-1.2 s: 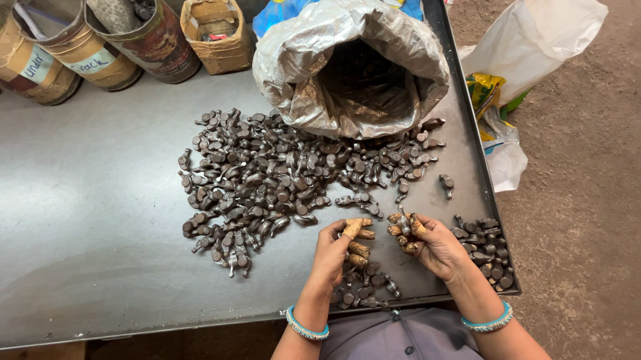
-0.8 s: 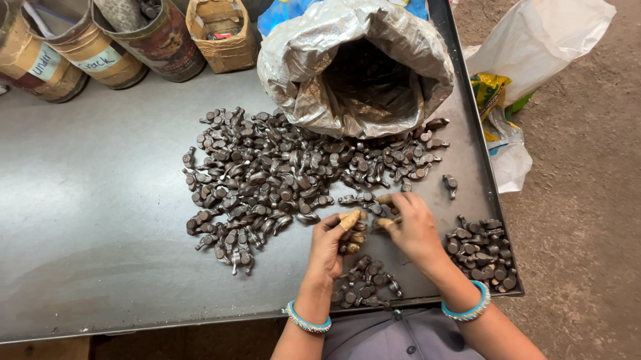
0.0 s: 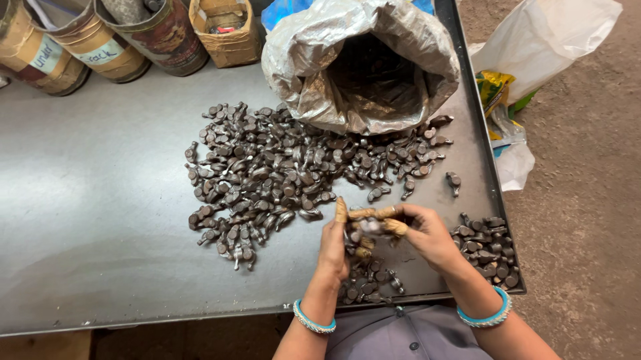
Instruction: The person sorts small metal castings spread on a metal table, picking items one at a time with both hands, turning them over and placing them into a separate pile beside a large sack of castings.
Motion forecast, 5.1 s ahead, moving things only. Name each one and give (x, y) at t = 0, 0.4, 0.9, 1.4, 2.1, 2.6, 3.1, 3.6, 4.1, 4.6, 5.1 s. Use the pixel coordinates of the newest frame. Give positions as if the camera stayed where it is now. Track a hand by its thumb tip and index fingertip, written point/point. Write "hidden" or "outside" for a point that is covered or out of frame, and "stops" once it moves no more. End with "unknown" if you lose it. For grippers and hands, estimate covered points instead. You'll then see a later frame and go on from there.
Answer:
handful of dark metal castings: (356, 243) (322, 237) (357, 250) (360, 250) (339, 240) (356, 246) (362, 248) (370, 94) hidden hidden hidden
small dark metal casting: (378, 193) (378, 193) (378, 193) (378, 193) (378, 195) (389, 222) (372, 236) hidden hidden hidden hidden
small dark metal casting: hidden hidden hidden hidden hidden hidden hidden hidden (379, 189) (392, 222) (376, 226)
left hand: (342, 205)/(361, 216) (319, 213)/(329, 216) (364, 228)/(364, 229) (365, 224)/(370, 228) (335, 220)/(340, 216) (355, 219)/(366, 221) (353, 218)/(368, 224) (338, 80)/(353, 73) (381, 202)/(367, 179) (372, 228)/(371, 220) (361, 216)/(367, 220)
right hand: (390, 221)/(382, 212) (352, 222)/(349, 206) (395, 215)/(392, 204) (396, 218)/(388, 213) (385, 202)/(377, 191) (405, 221)/(397, 210) (385, 231)/(379, 221) (365, 176)/(371, 151) (381, 186)/(383, 172) (404, 223)/(397, 211) (390, 226)/(386, 221)

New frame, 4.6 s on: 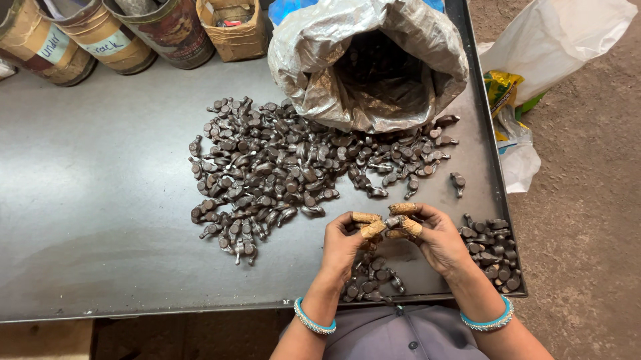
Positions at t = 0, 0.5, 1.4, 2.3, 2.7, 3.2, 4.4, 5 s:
small dark metal casting: (394, 221) (377, 224) hidden hidden hidden hidden hidden hidden
small dark metal casting: hidden hidden (399, 209) (380, 229) hidden hidden hidden hidden
small dark metal casting: (362, 183) (362, 183) (376, 206) (372, 206) (369, 205) (389, 214) (377, 228) (387, 226)
left hand: (374, 227)/(373, 218) (363, 215)/(368, 218) (381, 227)/(373, 198) (365, 214)/(370, 217) (341, 209)/(344, 210) (383, 234)/(372, 221) (363, 222)/(362, 213) (366, 221)/(364, 215)
right hand: (407, 222)/(399, 210) (391, 225)/(388, 220) (412, 207)/(413, 193) (398, 232)/(393, 219) (374, 210)/(361, 190) (399, 207)/(402, 193) (393, 219)/(391, 220) (399, 218)/(393, 215)

